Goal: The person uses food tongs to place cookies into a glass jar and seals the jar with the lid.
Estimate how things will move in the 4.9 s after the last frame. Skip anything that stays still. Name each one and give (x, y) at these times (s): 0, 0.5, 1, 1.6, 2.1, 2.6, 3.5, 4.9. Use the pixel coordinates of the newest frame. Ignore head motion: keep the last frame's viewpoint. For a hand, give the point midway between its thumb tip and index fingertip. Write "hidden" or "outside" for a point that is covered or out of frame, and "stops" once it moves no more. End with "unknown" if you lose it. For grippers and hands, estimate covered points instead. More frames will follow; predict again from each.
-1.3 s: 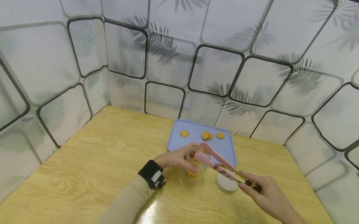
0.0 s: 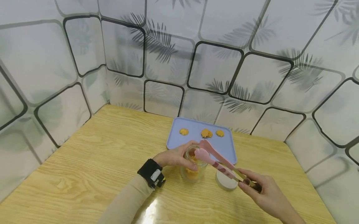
pink food tongs: (223, 165) (225, 155) (215, 155) (215, 154) (217, 154) (227, 151) (223, 165) (204, 151)
orange flower-shaped cookie: hidden hidden hidden hidden hidden (207, 140) (196, 153) hidden
right hand: (236, 177) (235, 166) (224, 164) (223, 163) (226, 165) (237, 162) (236, 176) (212, 158)

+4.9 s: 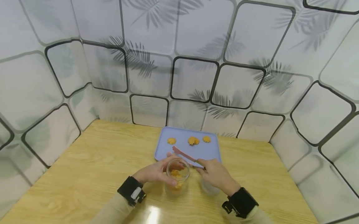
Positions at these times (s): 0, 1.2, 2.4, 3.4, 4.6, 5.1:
pink food tongs: (187, 159) (190, 161) (203, 171) (205, 164) (200, 153) (200, 151)
right hand: (195, 165) (199, 167) (215, 178) (215, 172) (208, 158) (208, 159)

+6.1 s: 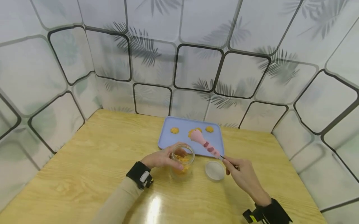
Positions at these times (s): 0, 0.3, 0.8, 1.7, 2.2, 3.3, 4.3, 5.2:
pink food tongs: (210, 147) (210, 154) (208, 161) (201, 140) (187, 135) (189, 136) (181, 142) (189, 140)
orange flower-shaped cookie: (191, 134) (189, 138) (186, 146) (182, 155) stops
orange flower-shaped cookie: (174, 130) (174, 130) (174, 130) (174, 130) (174, 130) (175, 134) (169, 138) (175, 134)
right hand: (221, 159) (222, 166) (221, 170) (210, 149) (196, 141) (201, 145) (192, 147) (200, 146)

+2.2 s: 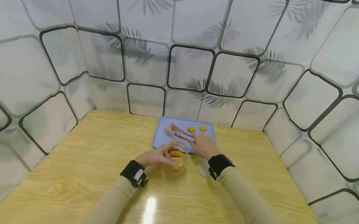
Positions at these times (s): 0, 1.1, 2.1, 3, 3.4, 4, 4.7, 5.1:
pink food tongs: (181, 134) (183, 135) (175, 141) (182, 138) (192, 137) (196, 150) (197, 155) (196, 155)
orange flower-shaped cookie: (168, 129) (168, 132) (163, 137) (168, 133) (170, 137) (173, 144) (174, 148) (173, 148)
right hand: (189, 139) (195, 144) (185, 145) (193, 144) (205, 144) (211, 158) (211, 161) (211, 161)

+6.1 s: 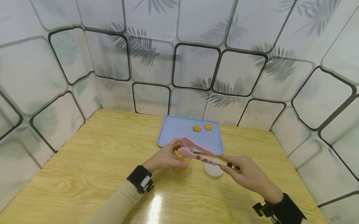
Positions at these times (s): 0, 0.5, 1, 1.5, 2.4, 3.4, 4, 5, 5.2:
pink food tongs: (203, 155) (214, 135) (209, 133) (207, 134) (207, 135) (212, 145) (207, 152) (209, 157) (208, 157)
orange flower-shaped cookie: (197, 129) (197, 129) (197, 129) (199, 127) (198, 128) (189, 137) (181, 146) (183, 151) (183, 151)
right hand: (218, 161) (224, 144) (215, 140) (215, 139) (216, 142) (225, 155) (222, 163) (224, 166) (223, 167)

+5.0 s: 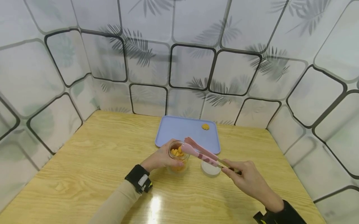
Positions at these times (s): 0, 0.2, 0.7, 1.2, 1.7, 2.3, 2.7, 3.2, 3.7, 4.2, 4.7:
pink food tongs: (205, 156) (205, 156) (206, 155) (206, 154) (214, 137) (218, 131) (215, 131) (214, 132) (212, 136) (211, 140) (203, 146)
orange flower-shaped cookie: (205, 127) (205, 127) (205, 127) (205, 127) (205, 127) (205, 127) (206, 126) (207, 124) (205, 129) (196, 131) (183, 135)
right hand: (220, 164) (220, 165) (220, 165) (220, 163) (226, 148) (224, 139) (221, 139) (221, 143) (221, 145) (222, 150) (218, 158)

